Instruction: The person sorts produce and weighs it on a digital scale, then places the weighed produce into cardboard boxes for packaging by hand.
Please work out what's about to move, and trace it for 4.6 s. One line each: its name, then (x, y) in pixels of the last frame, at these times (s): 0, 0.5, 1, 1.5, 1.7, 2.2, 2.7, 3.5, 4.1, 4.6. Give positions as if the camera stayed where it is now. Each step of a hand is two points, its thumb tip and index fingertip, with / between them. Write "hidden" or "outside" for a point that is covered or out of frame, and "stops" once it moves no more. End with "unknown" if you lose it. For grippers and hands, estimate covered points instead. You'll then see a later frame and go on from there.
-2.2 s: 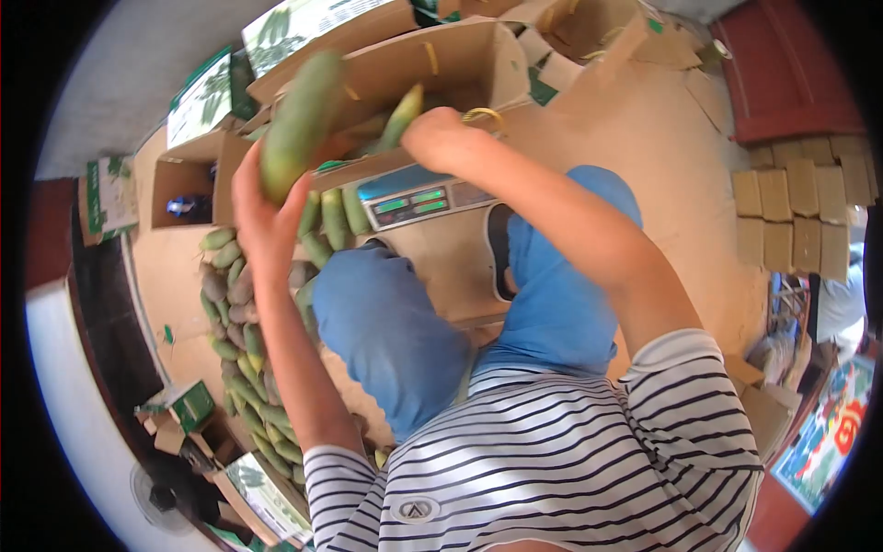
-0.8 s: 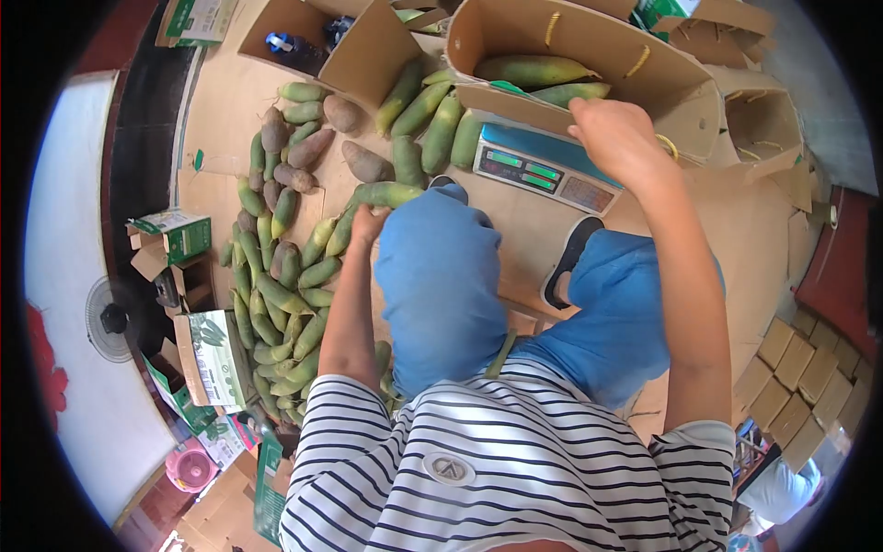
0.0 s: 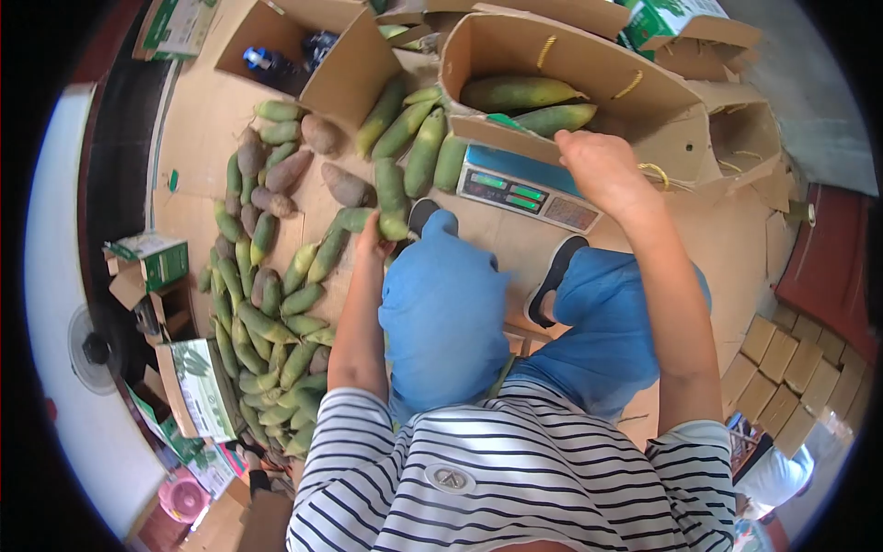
cardboard box with yellow handles: (573, 97) (602, 107) (567, 107) (567, 101) (579, 101) (600, 110) (612, 107) (632, 129) (624, 117) (610, 115)
cardboard box with yellow handles: hidden hidden hidden (744, 367) (744, 367) (744, 367) (744, 367) (717, 344) (739, 262) (746, 225)
green radish: (370, 221) (453, 63) (537, 94) (611, 133) stops
green radish: hidden (384, 253) (384, 253) (387, 243) (380, 243) (423, 76) (580, 98) stops
left hand: (376, 213)/(383, 220) (473, 132)/(433, 67) (378, 247)/(364, 242) (407, 261)/(389, 264) (400, 262)/(388, 261) (433, 154)/(421, 93) (757, 256)/(795, 203) (580, 194)/(588, 160) (573, 209)/(579, 169) (581, 207)/(583, 172)
right hand: (569, 156)/(573, 150) (573, 157)/(569, 151) (571, 165)/(577, 156) (570, 160)/(577, 151) (575, 156)/(576, 154) (576, 163)/(572, 159) (557, 156)/(551, 150) (705, 329)/(728, 318) (722, 269)/(727, 266) (730, 217)/(737, 216)

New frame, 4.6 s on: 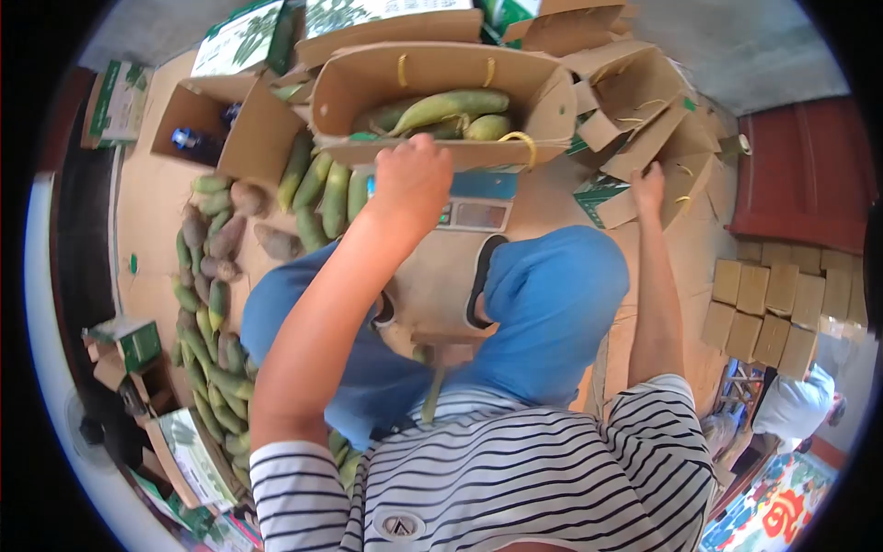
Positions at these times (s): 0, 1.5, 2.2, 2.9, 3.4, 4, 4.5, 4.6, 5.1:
cardboard box with yellow handles: (441, 108) (420, 134) (437, 109) (448, 111) (442, 110) stops
cardboard box with yellow handles: (655, 168) (659, 174) (659, 174) (659, 174) (659, 174) (659, 174) (662, 174) (664, 173) (675, 172)
green radish: hidden (358, 375) (270, 283) (465, 123) stops
left hand: (439, 197)/(431, 165) (358, 374)/(339, 371) (268, 287)/(237, 285) (423, 94)/(388, 69) (424, 173)/(418, 139) (422, 180)/(418, 150) (420, 180)/(414, 153) (421, 179)/(415, 152) (395, 164)/(406, 150)
right hand: (636, 167)/(645, 165) (459, 153)/(463, 142) (463, 157)/(470, 150) (469, 160)/(470, 157) (485, 147)/(485, 129) (601, 219)/(591, 218) (635, 213)/(632, 212) (637, 214)/(634, 213) (622, 199)/(612, 207)

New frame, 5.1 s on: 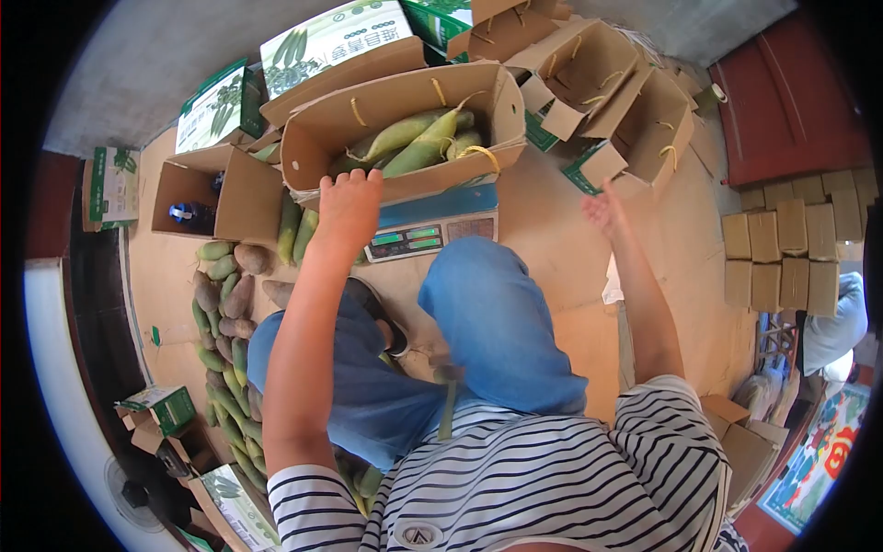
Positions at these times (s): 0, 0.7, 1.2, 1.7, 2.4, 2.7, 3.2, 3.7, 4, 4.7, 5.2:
cardboard box with yellow handles: (403, 135) (400, 134) (447, 171) (628, 316) (656, 347) (637, 363) stops
cardboard box with yellow handles: (642, 135) (642, 135) (642, 135) (642, 135) (642, 135) (642, 135) (636, 179) (613, 217) (606, 237) (350, 177) (345, 179)
left hand: (363, 201)/(369, 185) (372, 193)/(379, 185) (447, 224)/(450, 221) (558, 264)/(572, 263) (470, 211)/(467, 196) (447, 215)/(442, 200) (437, 218)/(425, 204) (429, 223)/(417, 209) (412, 222)/(395, 213) (402, 170)/(394, 142) (389, 172)/(378, 158)
right hand: (601, 181)/(594, 191) (416, 97)/(420, 81) (504, 137)/(512, 127) (659, 335)/(662, 331) (701, 348)/(709, 347) (652, 223)/(657, 206) (604, 217)/(606, 216) (637, 262)/(640, 248) (617, 273)/(626, 264) (406, 189)/(398, 175) (404, 188)/(391, 164)

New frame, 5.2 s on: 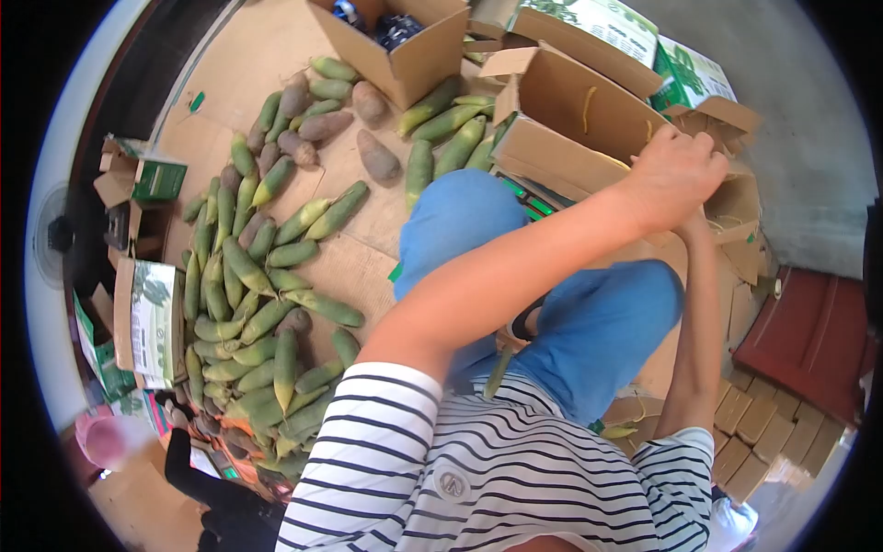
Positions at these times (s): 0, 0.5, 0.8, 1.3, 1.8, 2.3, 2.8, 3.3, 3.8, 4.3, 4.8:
cardboard box with yellow handles: (579, 127) (549, 125) (539, 132) (560, 144) (553, 147) (591, 139) (622, 150) (602, 138) (554, 142) (544, 138) (548, 144)
green radish: (284, 366) (284, 366) (284, 366) (284, 366) (285, 360) (310, 321) (642, 130) hidden hidden hidden hidden
green radish: (348, 348) (348, 348) (348, 348) (348, 348) (348, 348) (348, 348) (348, 348) (348, 348) (339, 341) (347, 305) (401, 172)
left hand: (698, 183)/(705, 171) (706, 180)/(709, 164) (703, 176)/(702, 160) (361, 195)/(346, 174) (297, 390)/(275, 389) (327, 345)/(318, 345) (592, 140)/(586, 99) (347, 299)/(330, 288) (355, 350)/(331, 348) (363, 316)/(337, 309) (320, 327)/(307, 318)
right hand: (625, 178)/(628, 155) (607, 181)/(606, 162) (606, 176)/(608, 163) (612, 175)/(610, 163) (610, 175)/(608, 163) (614, 177)/(616, 166) (615, 178)/(620, 168) (611, 172)/(612, 159) (604, 183)/(602, 174) (606, 171)/(605, 161) (611, 169)/(610, 158)

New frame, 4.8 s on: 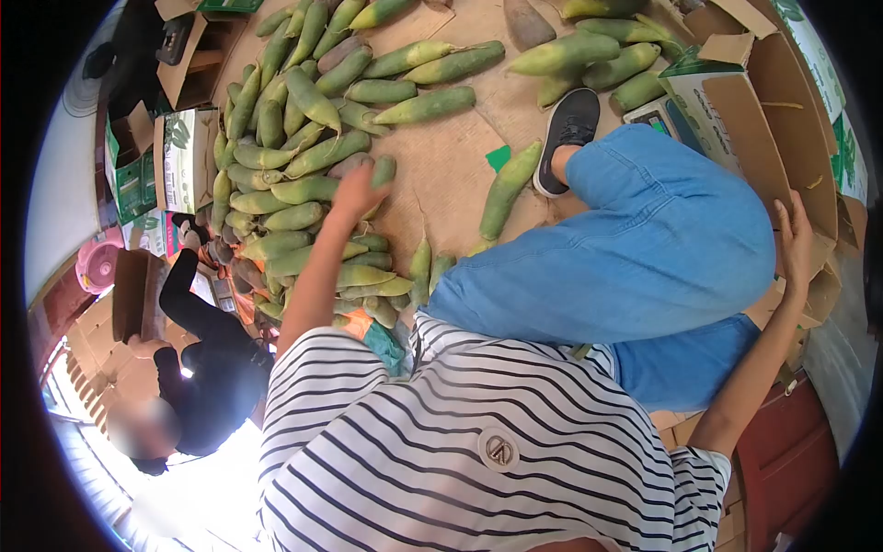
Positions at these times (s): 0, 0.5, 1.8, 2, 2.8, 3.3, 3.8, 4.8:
cardboard box with yellow handles: (756, 138) (756, 139) (755, 137) (754, 138) (754, 131) (770, 141) (776, 141) (765, 130)
green radish: (566, 54) (594, 97) stops
long green radish: (306, 258) (321, 254) (509, 77) (537, 55) stops
green radish: hidden hidden hidden hidden hidden hidden (438, 135) (468, 91)
left hand: (388, 185)/(374, 169) (321, 266)/(316, 241) (452, 131)/(438, 97) (456, 170)/(451, 146) (641, 170)/(655, 159) (658, 181)/(666, 170) (653, 180)/(664, 168) (478, 126)/(449, 108)

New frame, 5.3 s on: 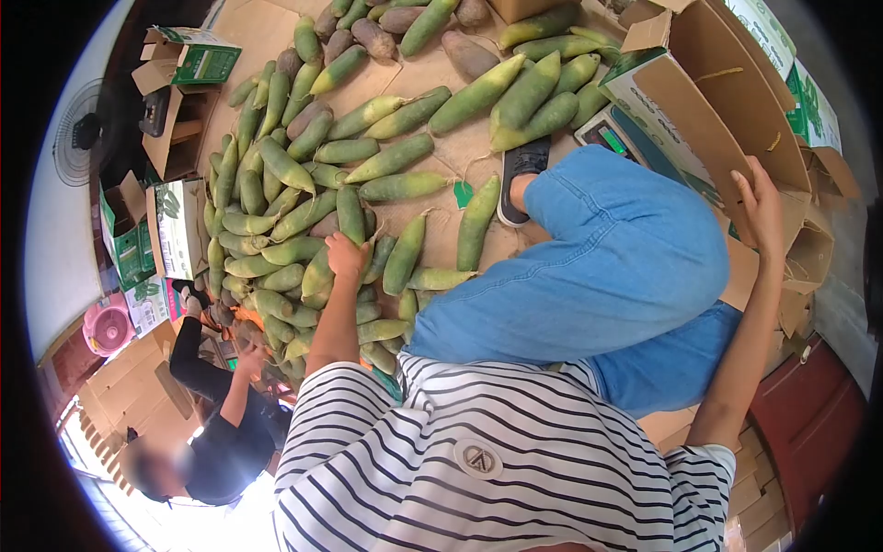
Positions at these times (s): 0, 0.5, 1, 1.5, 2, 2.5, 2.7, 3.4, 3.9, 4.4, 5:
cardboard box with yellow handles: (706, 110) (702, 111) (699, 108) (708, 112) (710, 111) (737, 125) (749, 137) (716, 135) (713, 139) (727, 143) (716, 143)
green radish: (350, 215) (360, 162) (444, 48) stops
green radish: (404, 253) (404, 253) (407, 248) (454, 182) (463, 138) stops
green radish: (317, 276) (317, 276) (317, 276) (317, 276) (334, 256) (470, 164) (824, 161) hidden hidden hidden hidden
green radish: (356, 269) (356, 269) (356, 269) (356, 269) (356, 269) (356, 269) (356, 269) (356, 269) (361, 260) (563, 81) hidden
left hand: (368, 243)/(340, 239) (368, 182)/(370, 183) (412, 281)/(389, 261) (437, 205)/(433, 199) (339, 279)/(319, 264) (456, 193)/(438, 164) (713, 134)/(724, 64) (442, 122)/(432, 104) (372, 267)/(356, 249) (560, 117)/(529, 58) (437, 212)/(424, 198)

